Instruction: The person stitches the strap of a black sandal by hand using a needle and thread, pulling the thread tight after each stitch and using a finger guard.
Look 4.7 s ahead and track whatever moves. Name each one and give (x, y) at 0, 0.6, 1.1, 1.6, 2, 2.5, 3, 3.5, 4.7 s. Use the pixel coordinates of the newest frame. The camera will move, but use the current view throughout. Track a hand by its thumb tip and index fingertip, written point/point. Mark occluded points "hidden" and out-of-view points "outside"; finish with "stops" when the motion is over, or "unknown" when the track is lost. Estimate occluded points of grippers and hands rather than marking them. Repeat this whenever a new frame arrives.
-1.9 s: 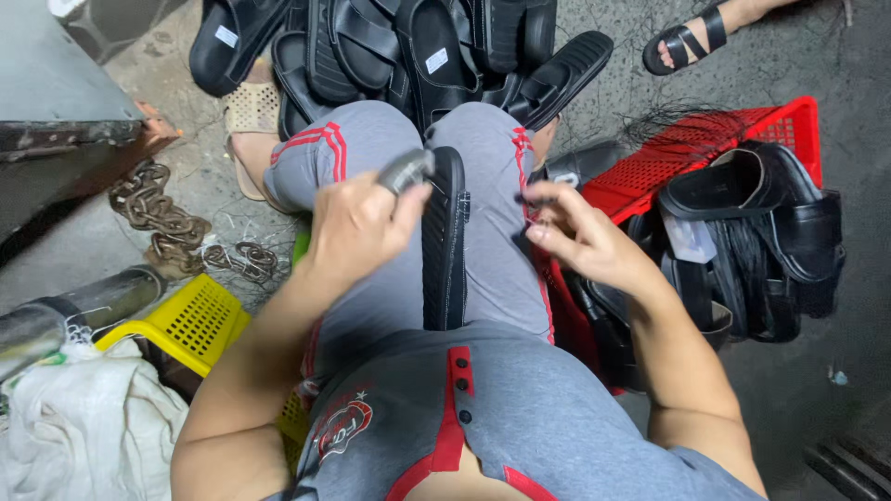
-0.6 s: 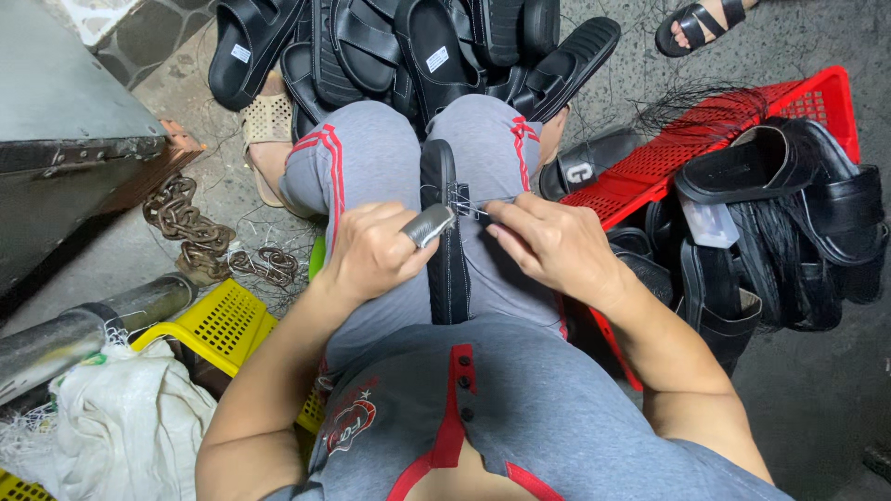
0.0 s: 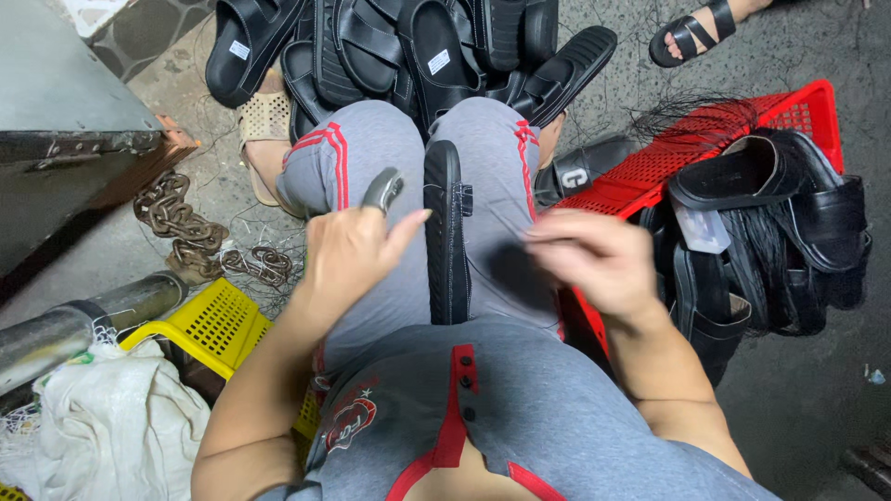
wooden-handled stitching awl: (492, 215) (500, 218) (467, 209) (490, 190) (470, 201) (461, 197) (468, 193) (453, 188) (468, 179)
stitching thread: (464, 202) (460, 215) (419, 139) (414, 85) (408, 201) hidden hidden hidden (443, 202)
left hand: (422, 221)/(371, 245) (380, 171)/(398, 180) outside/(354, 15) outside/(339, 19) (400, 167)/(380, 87) (458, 240)/(449, 155) (470, 232)/(457, 150) (467, 230)/(435, 179) (436, 195)/(424, 201)
right hand: (541, 249)/(528, 239) (488, 227)/(481, 222) (476, 215)/(470, 205) (461, 206)/(468, 204) (505, 222)/(471, 193) (501, 215)/(460, 195) (524, 208)/(472, 190) (480, 198)/(450, 189) (531, 189)/(467, 175)

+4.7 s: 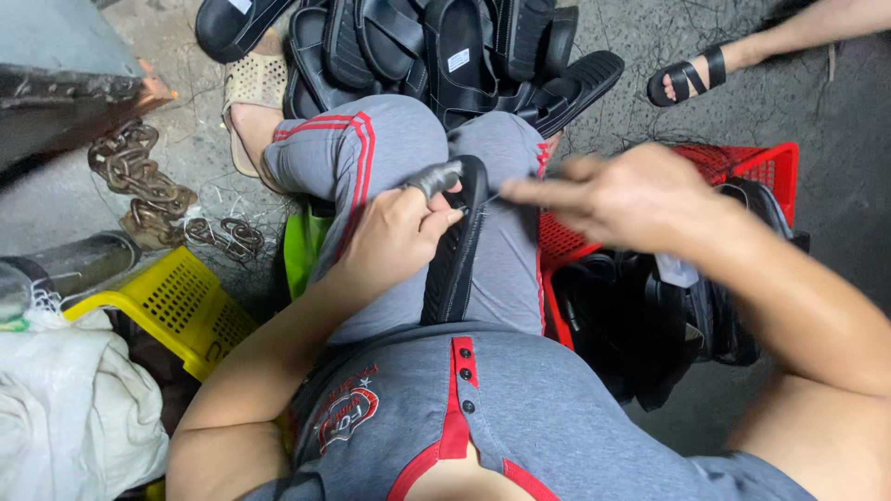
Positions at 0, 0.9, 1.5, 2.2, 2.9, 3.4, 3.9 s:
wooden-handled stitching awl: (501, 195) (514, 241) (558, 274) (526, 258) (523, 247) (510, 250) (513, 248)
stitching thread: (471, 213) (490, 220) (479, 213) (469, 225) (490, 220) stops
left hand: (463, 203)/(449, 207) (480, 233)/(438, 250) (443, 231)/(394, 246) (439, 260)/(393, 271) (482, 243)/(445, 256) (462, 261)/(433, 264) (455, 264)/(427, 268)
right hand: (562, 214)/(502, 190) (519, 260)/(511, 239) (541, 252)/(519, 245) (525, 263)/(509, 251) (521, 260)/(510, 235) (507, 262)/(497, 243) (511, 257)/(505, 240)

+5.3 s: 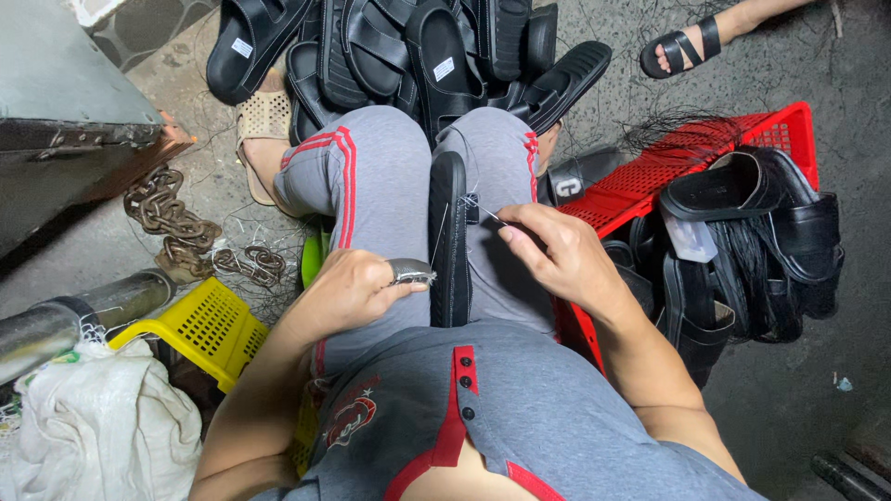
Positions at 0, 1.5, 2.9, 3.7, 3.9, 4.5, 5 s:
wooden-handled stitching awl: (505, 224) (499, 211) (475, 203) stops
stitching thread: (448, 216) (466, 204) (461, 201) hidden hidden (433, 197) (449, 197)
left hand: (414, 285)/(378, 296) (437, 104)/(450, 122) (459, 237)/(455, 151) (471, 228)/(460, 145) (472, 225)/(461, 146) (416, 201)/(405, 199) (436, 201)/(437, 197)
right hand: (504, 232)/(495, 220) (492, 212)/(485, 205) (504, 227)/(473, 205) (508, 213)/(478, 197) (505, 211)/(477, 197) (483, 212)/(473, 197) (490, 212)/(475, 203)

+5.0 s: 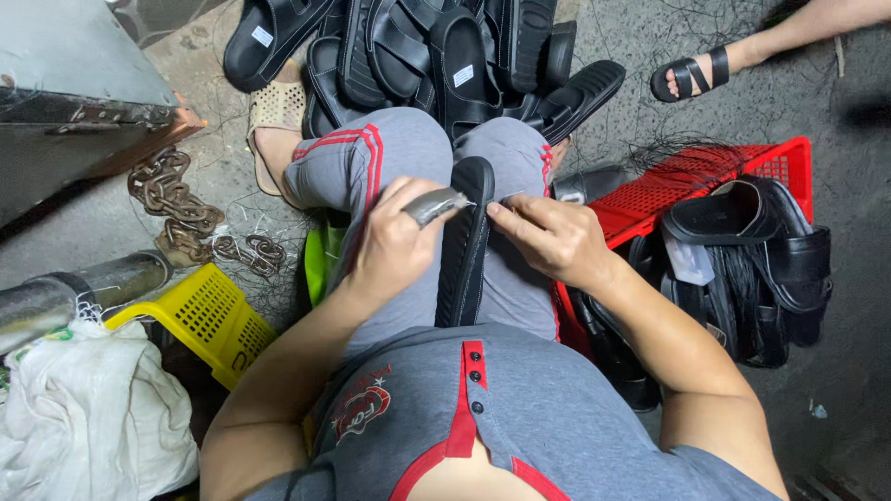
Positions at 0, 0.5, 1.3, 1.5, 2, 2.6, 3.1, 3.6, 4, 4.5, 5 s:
wooden-handled stitching awl: (489, 207) (503, 205) (546, 243) (525, 250) (518, 236) (515, 234) (512, 233) (554, 243) (593, 252) (544, 244) (525, 237)
stitching thread: (469, 203) (480, 204) (509, 221) (510, 196) (493, 212) (480, 203) (495, 216) (484, 213) (465, 209) (496, 216) (492, 213)
left hand: (456, 206)/(457, 203) (462, 203)/(450, 207) (487, 230)/(454, 241) (485, 213)/(442, 236) (480, 196)/(436, 218) (447, 188)/(440, 203) (483, 218)/(473, 207) (465, 182)/(438, 207) (427, 243)/(391, 252) (434, 150)/(455, 187) (474, 30)/(490, 84)
right hand: (506, 221)/(492, 211) (540, 232)/(511, 208) (537, 246)/(531, 234) (517, 252)/(513, 239) (514, 243)/(512, 230) (531, 297)/(523, 306) (515, 243)/(505, 229) (504, 248)/(498, 244) (544, 251)/(548, 220) (508, 237)/(501, 238) (495, 233)/(489, 228)

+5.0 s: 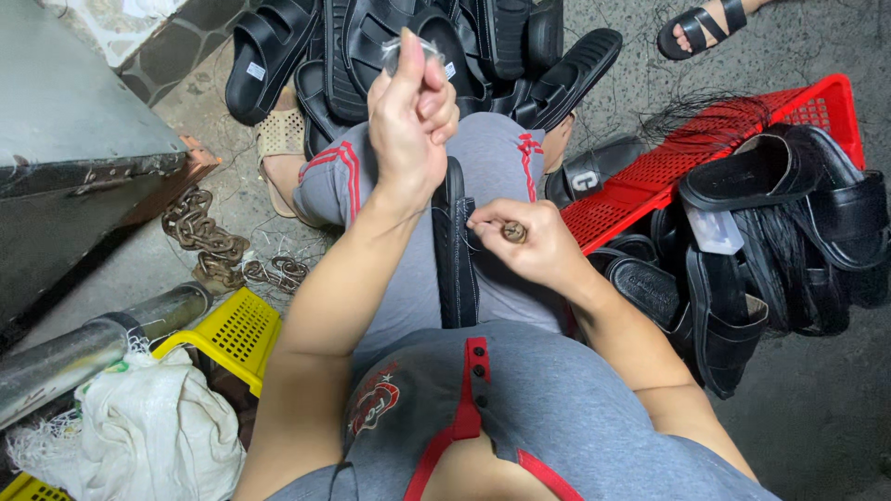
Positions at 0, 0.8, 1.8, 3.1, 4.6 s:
wooden-handled stitching awl: (510, 230) (584, 211) hidden (387, 38) (387, 38)
red thread snips: hidden outside outside (516, 230) (485, 215)
stitching thread: (464, 212) (436, 209) hidden (457, 206) (445, 209)
left hand: (403, 37)/(434, 86) (394, 182)/(403, 159) outside (450, 215)/(431, 225) (441, 222)/(422, 228)
right hand: (477, 230)/(470, 226) (535, 230)/(528, 217) (372, 35)/outside (504, 233)/(495, 200) (481, 224)/(479, 190)

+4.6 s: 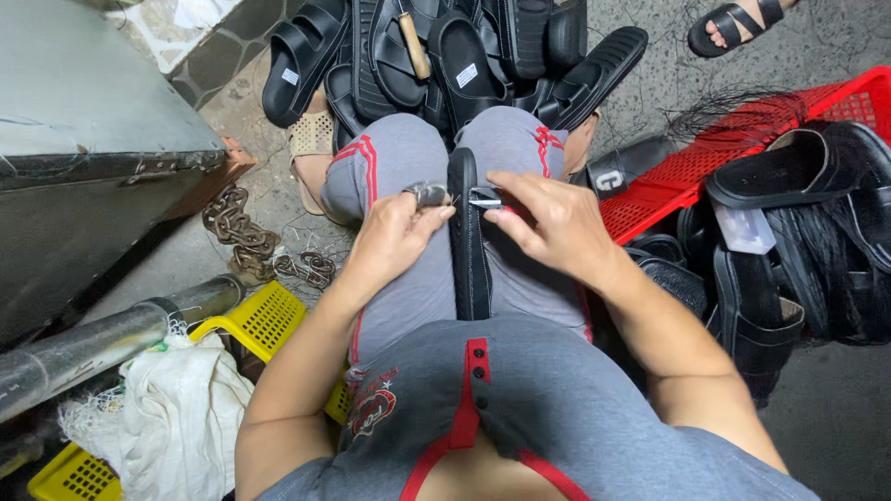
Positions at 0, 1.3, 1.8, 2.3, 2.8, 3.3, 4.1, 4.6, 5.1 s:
black sandal with stitched strap: (469, 235) (472, 219) (439, 250) (452, 251) (450, 237) (451, 237) (404, 218) (398, 234) (390, 238)
red thread snips: (496, 203) (454, 203) (485, 245) (504, 1) (459, 46) (467, 63) (482, 98) (486, 146) (479, 132)
left hand: (453, 211)/(436, 218) (368, 206)/(378, 192) (407, 289)/(420, 230) (470, 249)/(446, 231) (449, 235)/(432, 250) (449, 234)/(436, 251) (371, 242)/(370, 218) (354, 272)/(348, 237) (346, 276)/(340, 243)
right hand: (491, 213)/(490, 179) (449, 196)/(449, 143) (474, 219)/(443, 200) (497, 20)/(509, 8) (456, 80)/(473, 57) (471, 62)/(475, 48) unknown

